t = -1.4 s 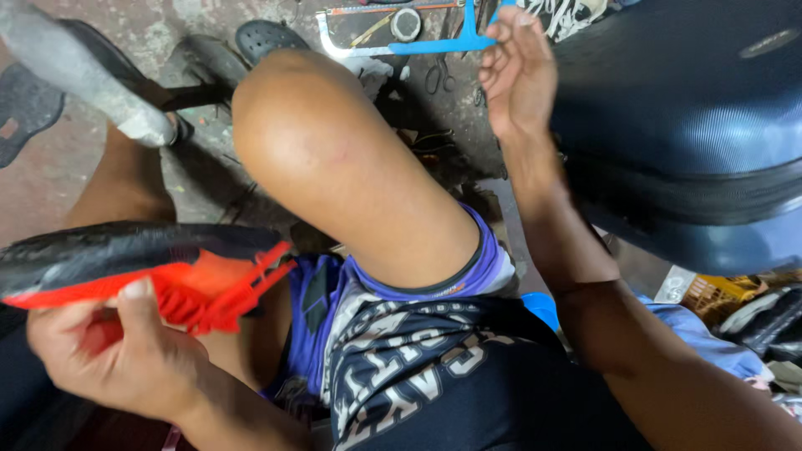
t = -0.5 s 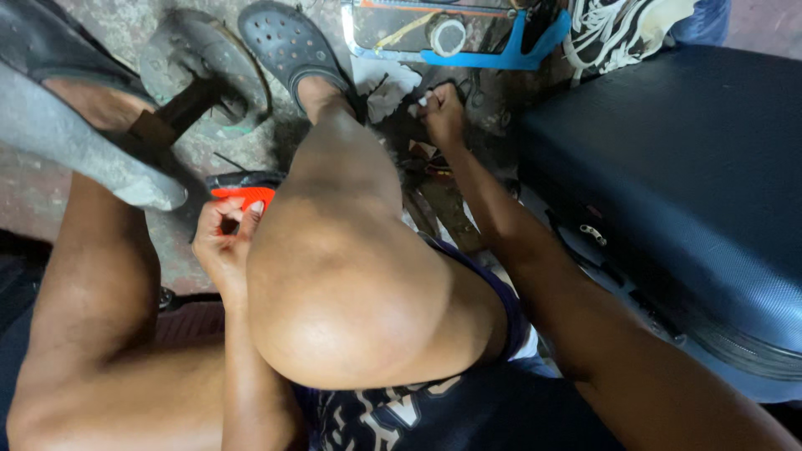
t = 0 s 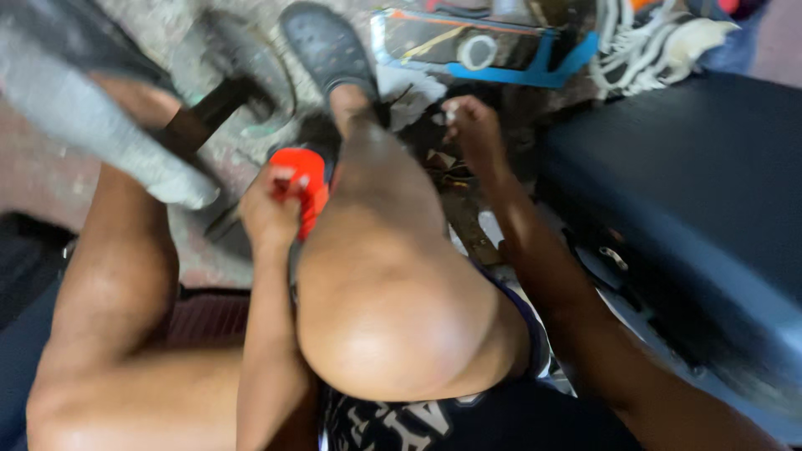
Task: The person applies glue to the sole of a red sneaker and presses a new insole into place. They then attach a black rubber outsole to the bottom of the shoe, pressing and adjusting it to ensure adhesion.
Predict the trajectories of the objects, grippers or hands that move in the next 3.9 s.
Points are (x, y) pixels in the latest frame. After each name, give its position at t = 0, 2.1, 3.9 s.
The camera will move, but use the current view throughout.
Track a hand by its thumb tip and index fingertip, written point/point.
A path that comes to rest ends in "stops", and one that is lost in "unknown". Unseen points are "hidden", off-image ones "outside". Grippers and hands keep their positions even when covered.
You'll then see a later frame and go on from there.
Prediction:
red sneaker with black sole: (303, 194) (309, 141) (309, 141)
clear glass bottle with yellow label: hidden outside (327, 71)
left hand: (297, 182)/(291, 177) (356, 50)/outside (350, 98)/(314, 45)
right hand: (453, 108)/(447, 108) outside unknown

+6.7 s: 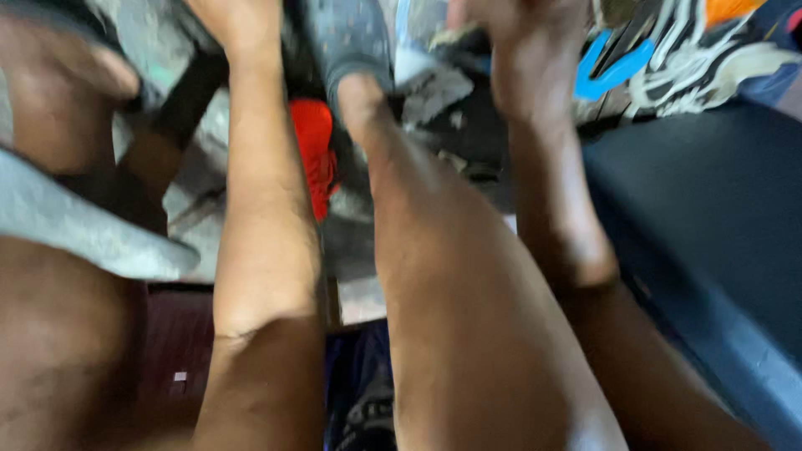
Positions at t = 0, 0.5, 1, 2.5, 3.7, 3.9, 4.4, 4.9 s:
red sneaker with black sole: (313, 157) (313, 157) (313, 157) outside outside outside outside outside
small white cotton wad: hidden (451, 36) (450, 27) outside outside outside outside outside
right hand: outside/(472, 13) (465, 34)/(465, 34) (463, 26)/(461, 22) outside outside outside outside outside

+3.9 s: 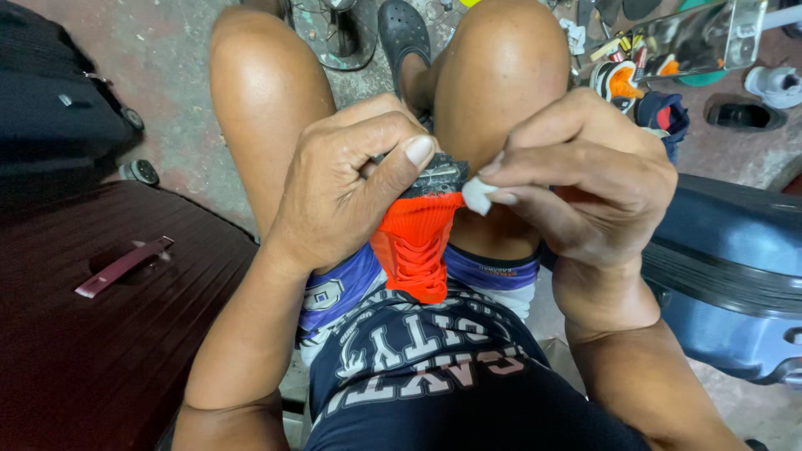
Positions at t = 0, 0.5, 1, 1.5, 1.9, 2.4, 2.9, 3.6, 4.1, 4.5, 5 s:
red sneaker with black sole: (417, 228) (406, 237) (422, 226) (424, 224) (415, 225) (422, 225) (418, 217) (430, 202) (434, 202) (432, 209) (419, 216)
small white cotton wad: (477, 194) (435, 188) (453, 176) (468, 170) (447, 163) (438, 159) (446, 154) (457, 124) (458, 117) (507, 151) (446, 191)
left hand: (428, 148)/(428, 161) (431, 145)/(428, 159) (447, 140)/(433, 160) (440, 139)/(431, 166) (432, 184)/(439, 154) (447, 195)/(429, 152) (425, 186)/(423, 141) (411, 119)/(396, 148) (427, 182)/(422, 140) (421, 181)/(420, 153) (403, 141)/(401, 169)
right hand: (485, 183)/(499, 170) (449, 203)/(437, 169) (481, 188)/(468, 171) (488, 183)/(484, 168) (460, 181)/(460, 161) (450, 170)/(438, 154) (473, 166)/(462, 148) (462, 119)/(460, 111) (459, 128)/(461, 112) (496, 157)/(511, 135) (465, 200)/(457, 184)

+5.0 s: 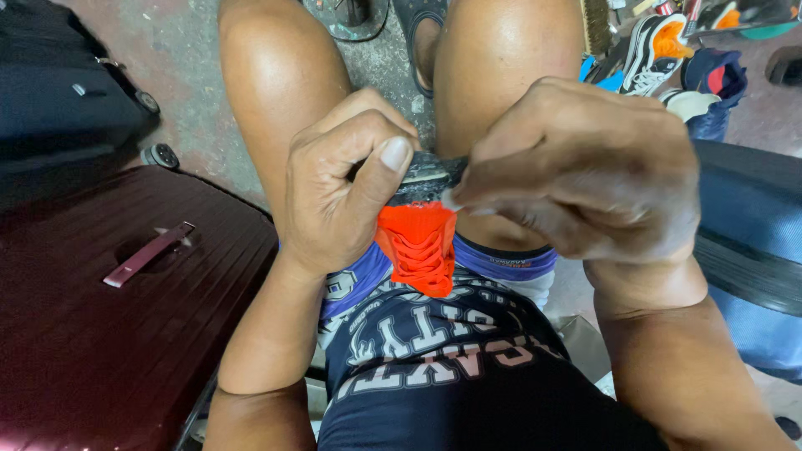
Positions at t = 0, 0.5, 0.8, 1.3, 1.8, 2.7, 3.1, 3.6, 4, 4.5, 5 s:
red sneaker with black sole: (417, 232) (412, 235) (417, 232) (421, 227) (424, 221) (423, 225) (426, 223) (419, 228) (413, 227) (417, 225) (416, 207)
small white cotton wad: (450, 199) (417, 200) (426, 195) (416, 170) (456, 159) (425, 149) (442, 139) (419, 159) (410, 161) (442, 169) (566, 133)
left hand: (402, 140)/(404, 167) (407, 135)/(407, 160) (410, 134)/(410, 162) (409, 130)/(410, 161) (405, 123)/(408, 152) (403, 133)/(414, 155) (407, 137)/(418, 160) (387, 154)/(426, 158) (373, 166)/(423, 150) (375, 161)/(426, 154) (388, 168)/(407, 122)
right hand: (472, 208)/(461, 192) (447, 216)/(434, 202) (472, 212)/(445, 192) (461, 168)/(438, 171) (484, 172)/(472, 157) (447, 153)/(449, 145) (458, 145)/(458, 135) (461, 169)/(437, 166) (456, 178)/(438, 160) (464, 187)/(451, 170) (544, 134)/(565, 123)

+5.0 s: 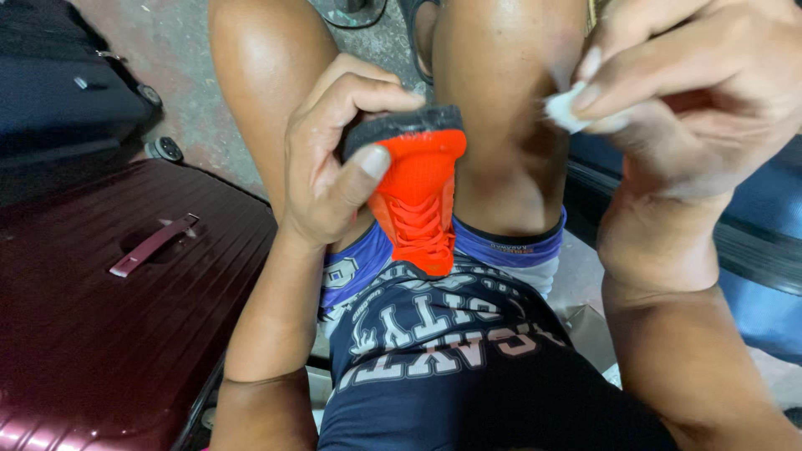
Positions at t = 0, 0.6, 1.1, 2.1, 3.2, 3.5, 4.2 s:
red sneaker with black sole: (414, 190) (420, 171) (468, 158) (385, 123) (382, 123) (383, 117) (373, 150)
small white cotton wad: (568, 109) (686, 64) (644, 104) (608, 60) (594, 75) (593, 77) (582, 144)
left hand: (383, 149)/(404, 103) (437, 114)/outside (500, 146)/(508, 34) (436, 162)/(444, 103) (469, 126)/(465, 77) (466, 155)/(447, 113) (420, 166)/(444, 156)
right hand: (544, 111)/(567, 99) (714, 64)/(709, 49) (661, 104)/(650, 87) (630, 66)/(617, 68) (612, 79)/(606, 73) (615, 85)/(608, 79) (597, 160)/(600, 145)

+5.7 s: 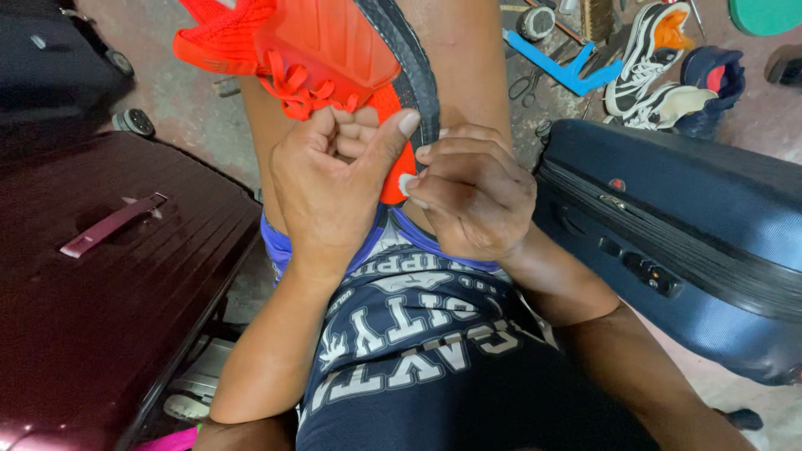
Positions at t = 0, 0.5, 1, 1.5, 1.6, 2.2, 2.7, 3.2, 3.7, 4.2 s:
red sneaker with black sole: (332, 63) (337, 72) (348, 71) (366, 75) (367, 77) (371, 79) (369, 79) (368, 78) (369, 75) (366, 71)
small white cotton wad: (407, 184) (465, 136) (451, 126) (417, 123) (421, 128) (416, 115) (416, 121) (431, 143) (439, 137) (433, 118)
left hand: (407, 116)/(380, 130) (396, 114)/(372, 155) (401, 110)/(384, 129) (414, 113)/(397, 141) (414, 114)/(399, 142) (416, 118)/(399, 142) (418, 118)/(401, 133) (417, 112)/(399, 124) (422, 107)/(403, 125) (418, 105)/(399, 127)
right hand: (408, 177)/(415, 183) (470, 138)/(478, 133) (453, 145)/(458, 112) (432, 125)/(431, 118) (432, 129)/(435, 128) (431, 117)/(428, 107) (438, 126)/(434, 122) (441, 136)/(439, 124) (450, 137)/(450, 128) (448, 121)/(450, 116)

